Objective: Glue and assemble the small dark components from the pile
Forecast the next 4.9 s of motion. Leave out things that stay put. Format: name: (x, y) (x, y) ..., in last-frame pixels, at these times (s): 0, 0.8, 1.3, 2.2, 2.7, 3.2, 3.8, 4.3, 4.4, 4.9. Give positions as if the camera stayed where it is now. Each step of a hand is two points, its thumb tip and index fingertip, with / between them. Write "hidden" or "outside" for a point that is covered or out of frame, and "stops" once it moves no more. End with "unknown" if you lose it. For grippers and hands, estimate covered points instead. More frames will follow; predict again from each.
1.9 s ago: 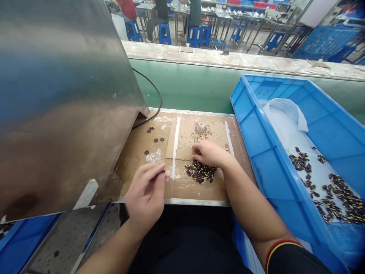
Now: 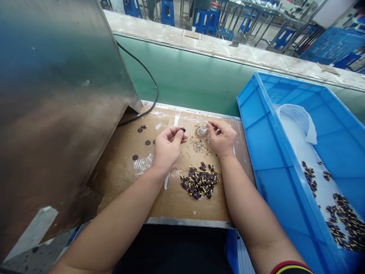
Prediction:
small dark round disc: (183, 130) (178, 129) (190, 134) (194, 136) (191, 135) (193, 136) stops
small dark component with gold tip: (208, 124) (214, 125) (201, 139) (207, 138) (203, 137) (201, 137) (199, 138) stops
left hand: (183, 131)/(183, 129) (179, 129)/(182, 125) (192, 135)/(189, 134) (196, 139)/(194, 132) (194, 137)/(191, 131) (196, 138)/(194, 133) (196, 140)/(195, 134) (197, 140)/(195, 135) (197, 141)/(195, 135) (194, 141)/(193, 135)
right hand: (210, 125)/(208, 123) (216, 124)/(215, 123) (205, 137)/(205, 135) (212, 137)/(209, 136) (205, 141)/(205, 134) (203, 142)/(202, 136) (203, 142)/(200, 137) (205, 142)/(199, 138) (205, 142)/(199, 137) (204, 143)/(199, 141)

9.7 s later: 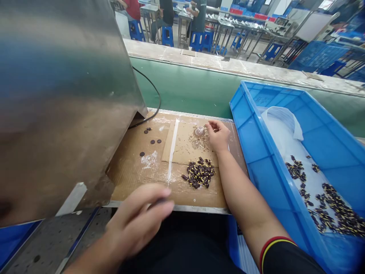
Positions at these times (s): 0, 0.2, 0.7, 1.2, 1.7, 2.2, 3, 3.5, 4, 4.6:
small dark component with gold tip: (206, 126) (206, 125) (203, 126) (203, 126) (205, 127) (201, 135) (197, 137) (200, 136) (200, 135) (197, 137)
left hand: (169, 196)/(182, 194) (190, 144)/(197, 138) (191, 138)/(190, 134) (190, 137)/(189, 133) (190, 136)/(188, 133) (190, 136)/(190, 134) (194, 139)/(192, 138) (193, 139)/(188, 133) (195, 140)/(192, 133) (192, 138)/(189, 135)
right hand: (208, 124)/(207, 123) (207, 124)/(206, 123) (205, 125)/(203, 125) (204, 126)/(203, 125) (207, 127)/(206, 127) (204, 131)/(204, 129) (200, 134)/(199, 135) (203, 134)/(201, 134) (201, 136)/(201, 132) (199, 138)/(198, 136)

